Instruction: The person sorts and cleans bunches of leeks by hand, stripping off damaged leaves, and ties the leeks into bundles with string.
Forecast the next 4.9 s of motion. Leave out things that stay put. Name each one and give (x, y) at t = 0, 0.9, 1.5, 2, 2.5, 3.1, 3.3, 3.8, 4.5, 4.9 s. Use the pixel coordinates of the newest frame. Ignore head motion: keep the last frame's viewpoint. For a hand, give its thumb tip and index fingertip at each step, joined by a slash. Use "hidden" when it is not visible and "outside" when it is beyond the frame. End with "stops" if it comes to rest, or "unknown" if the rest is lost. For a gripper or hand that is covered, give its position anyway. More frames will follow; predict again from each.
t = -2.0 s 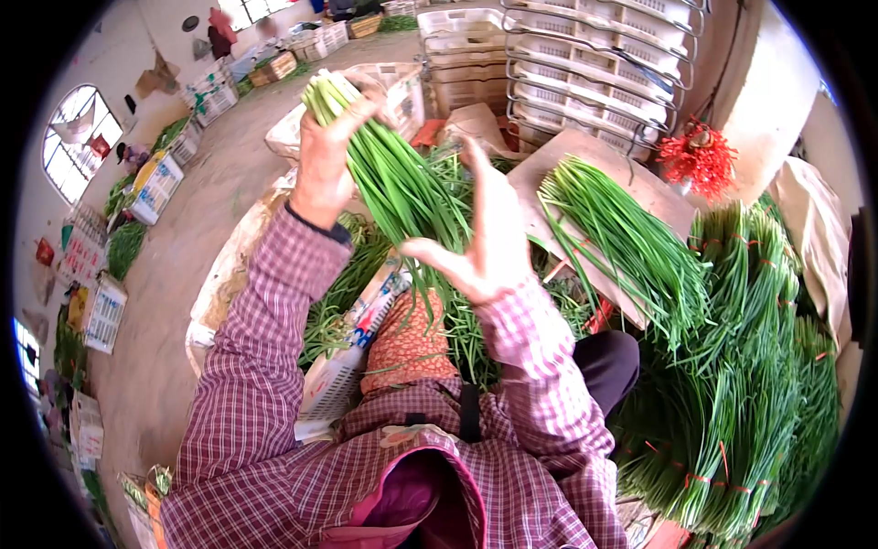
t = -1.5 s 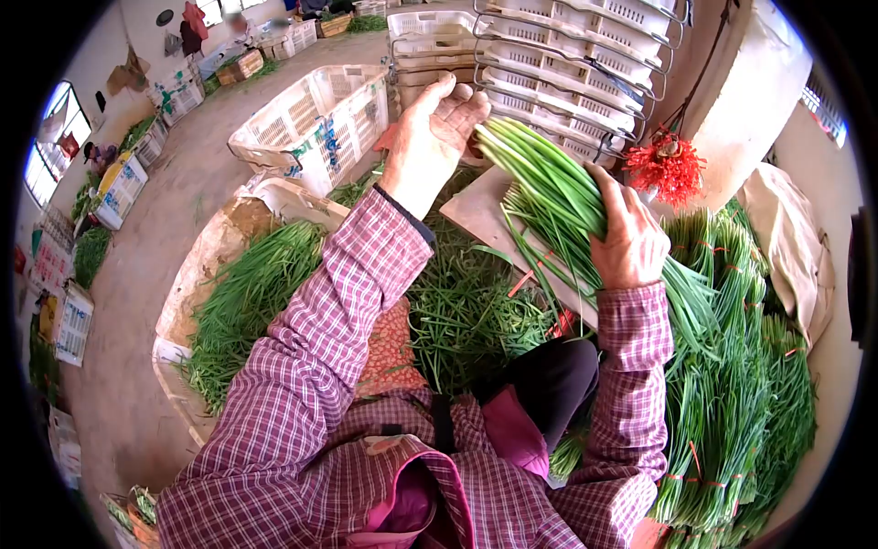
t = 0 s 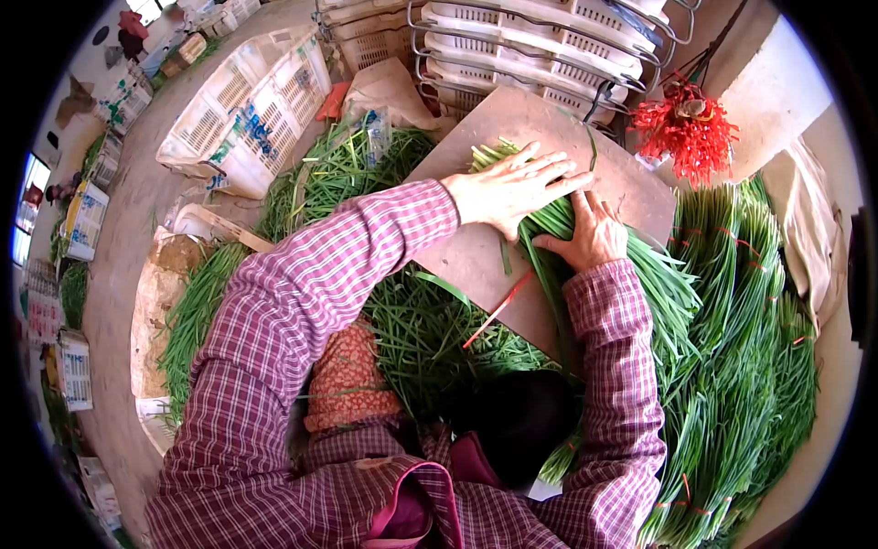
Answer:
bunch of green leeks: (583, 231) (597, 258) (591, 257) (601, 248) (597, 250) (598, 261) (589, 259) (584, 270) (608, 281) (594, 276)
red tie string: (498, 312) (482, 328) (463, 287) (559, 207) (557, 215) (553, 225) (548, 235) (537, 252) (525, 239) (536, 242)
left hand: (510, 237)/(585, 179) (516, 233)/(571, 185) (516, 233)/(569, 184) (519, 230)/(562, 180) (519, 229)/(568, 151) (513, 258)/(542, 201) (508, 264)/(539, 208) (558, 223)/(568, 183) (572, 207)/(571, 197) (546, 200)/(537, 190)
right hand: (537, 244)/(574, 182) (487, 279)/(486, 272) (493, 281)/(489, 274) (569, 181)/(576, 176) (567, 194)/(574, 191) (557, 218)/(569, 199) (548, 234)/(560, 217) (545, 246)/(553, 233) (546, 250)/(555, 242) (547, 252)/(556, 242)

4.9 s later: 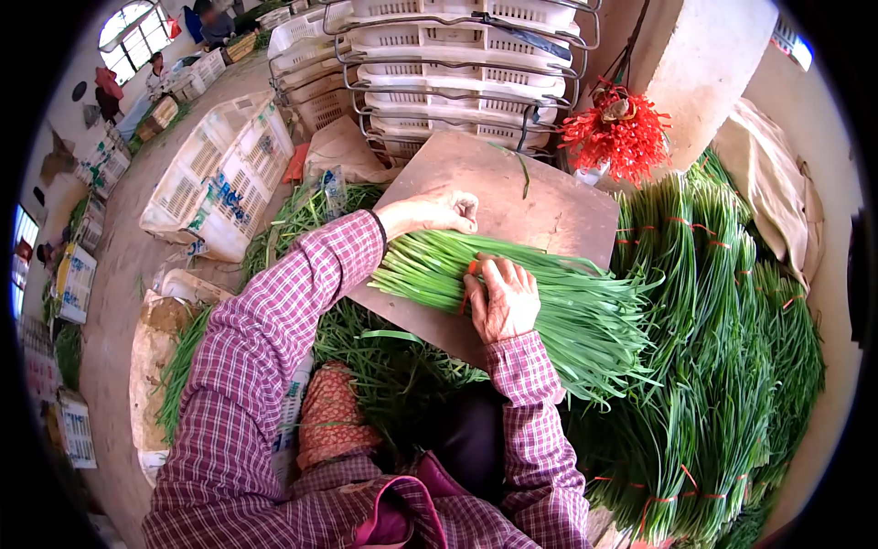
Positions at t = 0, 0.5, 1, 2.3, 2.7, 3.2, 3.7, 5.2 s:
bunch of green leeks: (521, 291) (506, 349) (503, 354) (503, 356) (508, 360) (520, 331) (507, 310) (473, 333)
red tie string: (472, 270) (470, 315) (466, 325) (466, 335) (474, 317) (484, 294) (465, 283) (479, 297)
left hand: (473, 231)/(463, 224) (461, 316)/(452, 309) (456, 328)/(452, 319) (458, 316)/(453, 312) (475, 325)/(469, 317) (464, 358)/(468, 259) (455, 319)/(460, 263) (318, 348)/(320, 334)
right hand: (472, 277)/(480, 266) (482, 329)/(489, 327) (476, 328)/(488, 331) (439, 355)/(485, 288) (464, 341)/(486, 311) (476, 290)/(478, 283) (467, 249)/(462, 243) (475, 287)/(468, 287)

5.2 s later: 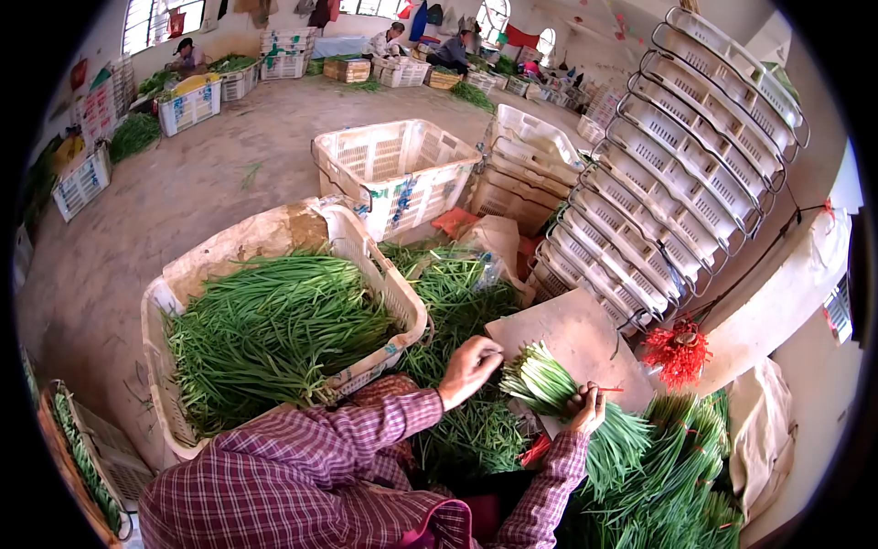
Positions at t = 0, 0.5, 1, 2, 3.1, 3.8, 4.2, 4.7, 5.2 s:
bunch of green leeks: (576, 409) (519, 349) (646, 323) (664, 366) (625, 415) (603, 415) stops
red tie string: (593, 391) (522, 385) (607, 382) (618, 387) (637, 386) (599, 387) stops
left hand: (502, 363)/(502, 356) (504, 322)/(526, 334) (632, 363)/(635, 328) (672, 373)/(671, 347) (572, 398)/(599, 382) (567, 405)/(592, 369) (554, 408)/(590, 379) (555, 419)/(599, 377) (559, 416)/(593, 381)
right hand: (596, 384)/(589, 383) (558, 372)/(546, 372) (640, 375)/(632, 371) (635, 400)/(634, 393) (631, 389)/(624, 388) (609, 373)/(602, 371) (620, 394)/(626, 384) (595, 432)/(599, 432) (597, 439)/(600, 439)

